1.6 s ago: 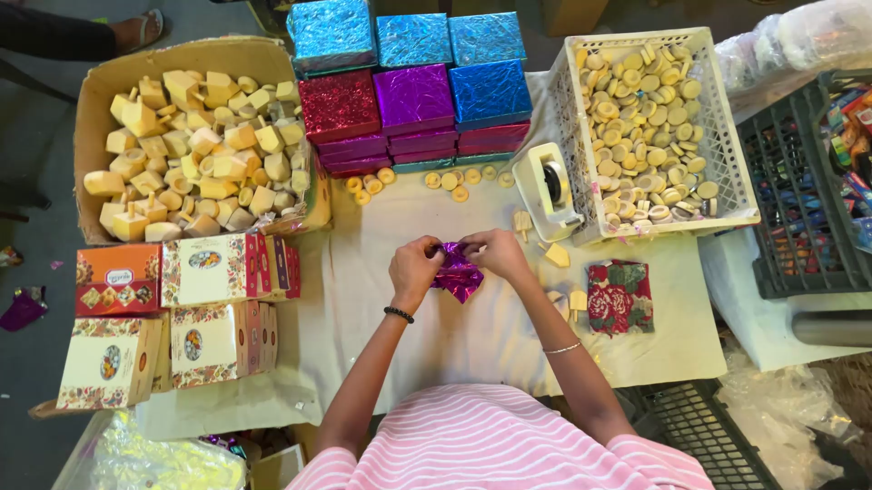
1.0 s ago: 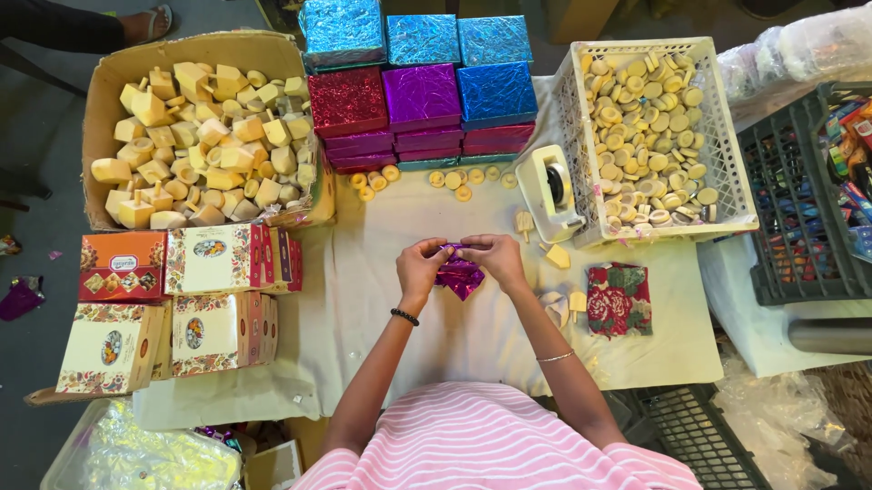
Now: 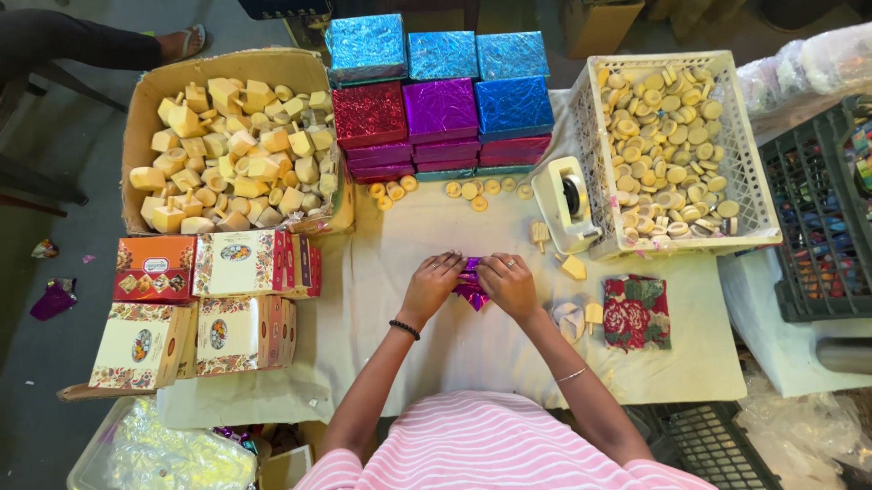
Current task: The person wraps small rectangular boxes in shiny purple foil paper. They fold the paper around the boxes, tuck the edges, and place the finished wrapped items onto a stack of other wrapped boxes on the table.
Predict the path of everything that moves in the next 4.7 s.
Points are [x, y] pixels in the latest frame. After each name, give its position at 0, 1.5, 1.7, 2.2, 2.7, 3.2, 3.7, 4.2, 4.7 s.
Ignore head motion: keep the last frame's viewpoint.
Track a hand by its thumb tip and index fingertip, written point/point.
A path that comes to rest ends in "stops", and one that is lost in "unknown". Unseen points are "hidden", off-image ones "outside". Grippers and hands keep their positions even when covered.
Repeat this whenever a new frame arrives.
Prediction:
small box wrapped in purple foil: [471, 279] [479, 274] [479, 275] [475, 275] [470, 278] [471, 277] [473, 274] [471, 270] [432, 247]
left hand: [458, 279]/[464, 259] [463, 275]/[465, 261] [464, 275]/[465, 260] [460, 275]/[462, 261] [457, 277]/[459, 264] [457, 278]/[461, 263] [459, 279]/[461, 261] [457, 276]/[458, 252] [424, 260]/[387, 228]
right hand: [480, 273]/[479, 267] [593, 236]/[594, 240] [593, 237]/[597, 241] [532, 277]/[533, 270] [476, 252]/[502, 236] [470, 268]/[510, 229] [470, 278]/[502, 234] [469, 293]/[474, 254] [499, 286]/[507, 270]

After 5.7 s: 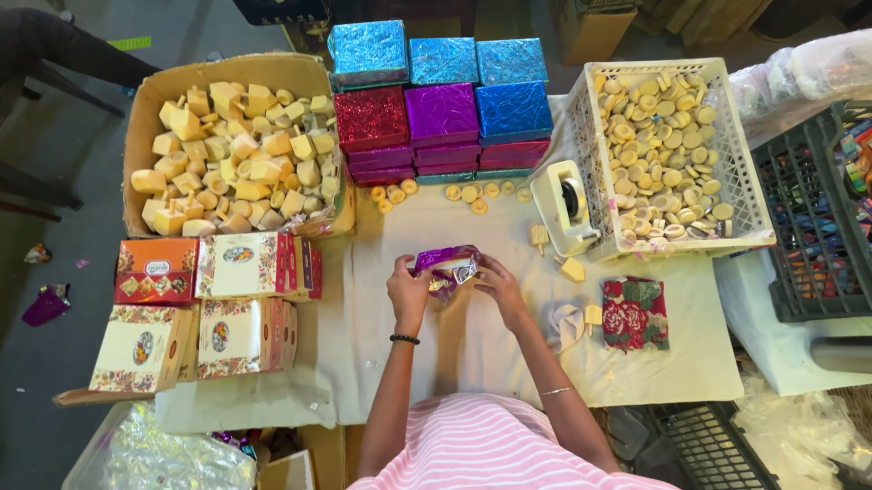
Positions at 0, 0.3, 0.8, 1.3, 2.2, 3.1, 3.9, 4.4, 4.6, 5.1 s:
left hand: [428, 266]/[413, 257] [421, 267]/[415, 250] [432, 268]/[410, 259] [429, 277]/[425, 278] [462, 296]/[456, 278] [472, 300]/[465, 274] [467, 289]/[460, 273] [472, 284]/[458, 273] [467, 288]/[463, 282] [468, 285]/[469, 278]
right hand: [482, 274]/[479, 254] [475, 262]/[480, 241] [467, 268]/[483, 249] [473, 274]/[488, 268] [481, 270]/[489, 264] [480, 254]/[479, 253] [465, 264]/[465, 264] [449, 271]/[435, 261] [439, 262]/[441, 262] [439, 265]/[438, 266]

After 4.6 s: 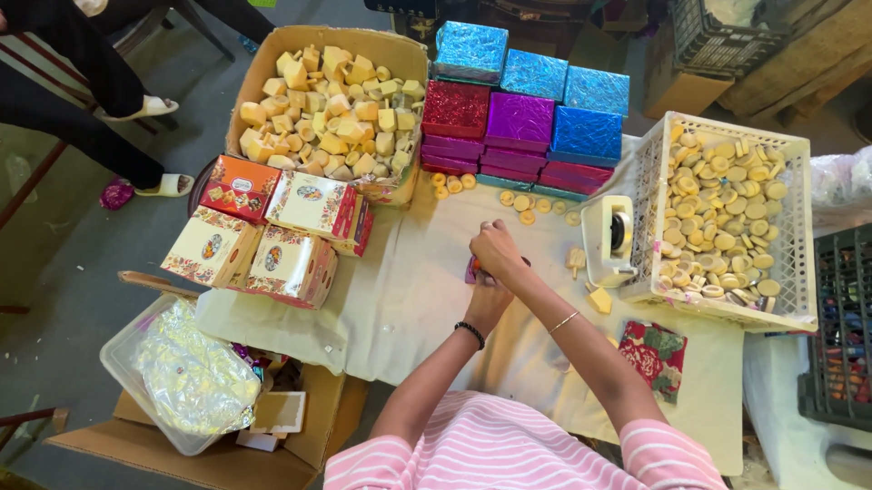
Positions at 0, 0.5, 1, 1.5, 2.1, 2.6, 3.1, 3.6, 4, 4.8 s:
left hand: [499, 287]/[497, 281] [500, 286]/[503, 280] [499, 283]/[498, 267] [497, 286]/[496, 269] [497, 285]/[496, 277] [496, 275]/[494, 259] [498, 272]/[495, 257] [500, 268]/[499, 253] [509, 275]/[494, 262] [485, 263]/[482, 264]
right hand: [481, 254]/[482, 255] [480, 256]/[479, 257] [495, 254]/[489, 251] [501, 255]/[487, 221] [510, 254]/[497, 212] [507, 246]/[500, 200] [507, 247]/[499, 216] [509, 246]/[507, 247] [507, 247]/[504, 244] [511, 287]/[505, 259]

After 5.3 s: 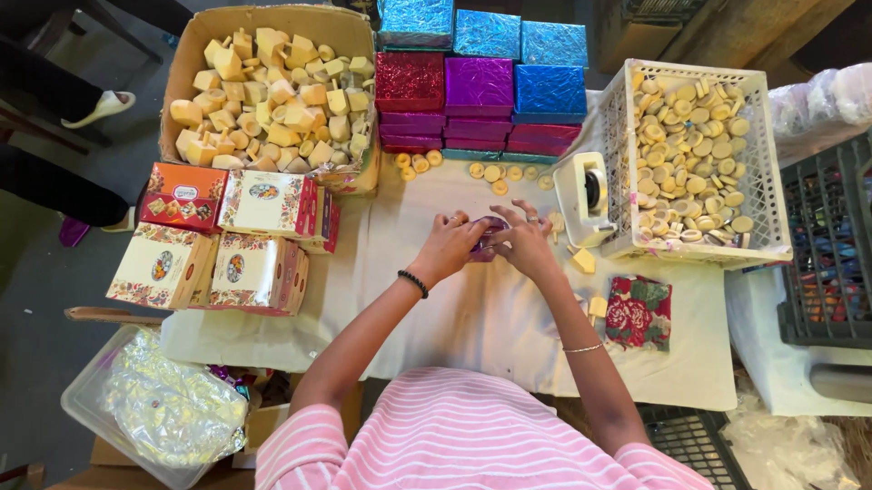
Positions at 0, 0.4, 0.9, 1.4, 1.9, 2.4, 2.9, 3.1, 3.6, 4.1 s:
left hand: [491, 256]/[489, 226] [487, 261]/[471, 246] [473, 247]/[471, 240] [470, 234]/[471, 228] [478, 243]/[461, 220] [483, 258]/[486, 247] [481, 281]/[481, 249] [485, 275]/[487, 244] [488, 271]/[488, 245] [481, 265]/[481, 235]
right hand: [494, 252]/[488, 244] [496, 257]/[490, 249] [479, 257]/[506, 202] [481, 237]/[486, 228] [485, 239]/[489, 233] [485, 236]/[489, 231] [497, 236]/[505, 228] [516, 232]/[517, 229] [502, 251]/[501, 241] [489, 258]/[478, 246]

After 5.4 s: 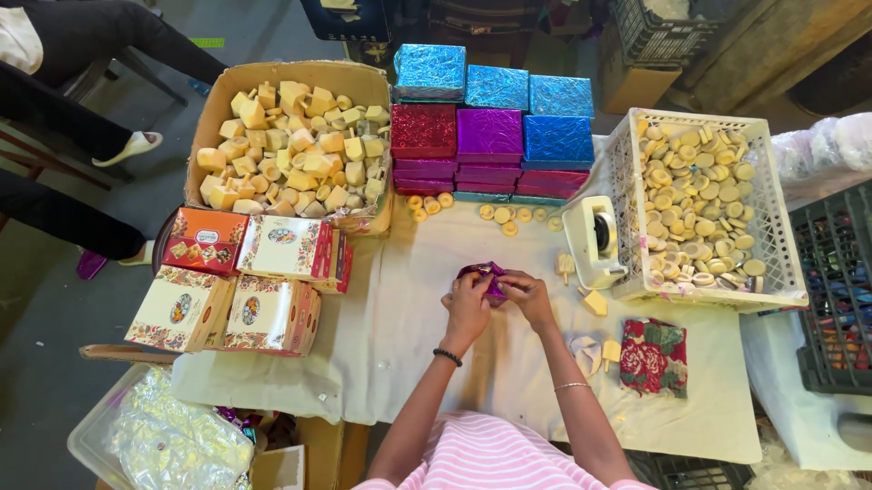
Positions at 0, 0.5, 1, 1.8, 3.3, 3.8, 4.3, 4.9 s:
left hand: [483, 301]/[491, 274] [475, 276]/[455, 260] [470, 269]/[460, 259] [470, 260]/[473, 244] [472, 287]/[481, 273] [478, 289]/[474, 282] stops
right hand: [502, 285]/[499, 278] [502, 285]/[499, 276] [504, 281]/[500, 273] [501, 281]/[502, 257] [508, 288]/[505, 278] [619, 261]/[616, 259] [614, 262]/[616, 260] [610, 270]/[622, 260]

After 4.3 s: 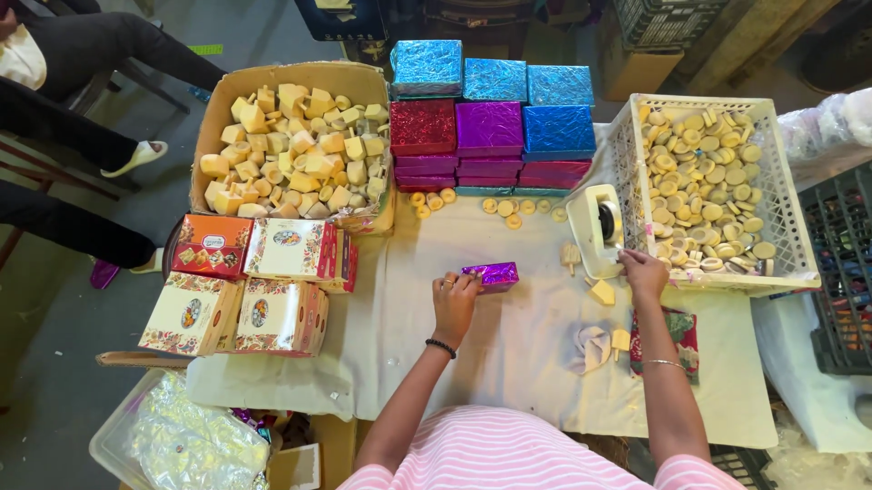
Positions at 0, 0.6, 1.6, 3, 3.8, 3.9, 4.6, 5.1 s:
right hand: [618, 253]/[620, 251] [614, 261]/[625, 250] [612, 263]/[629, 251] [496, 259]/[522, 249] [494, 292]/[505, 254] stops

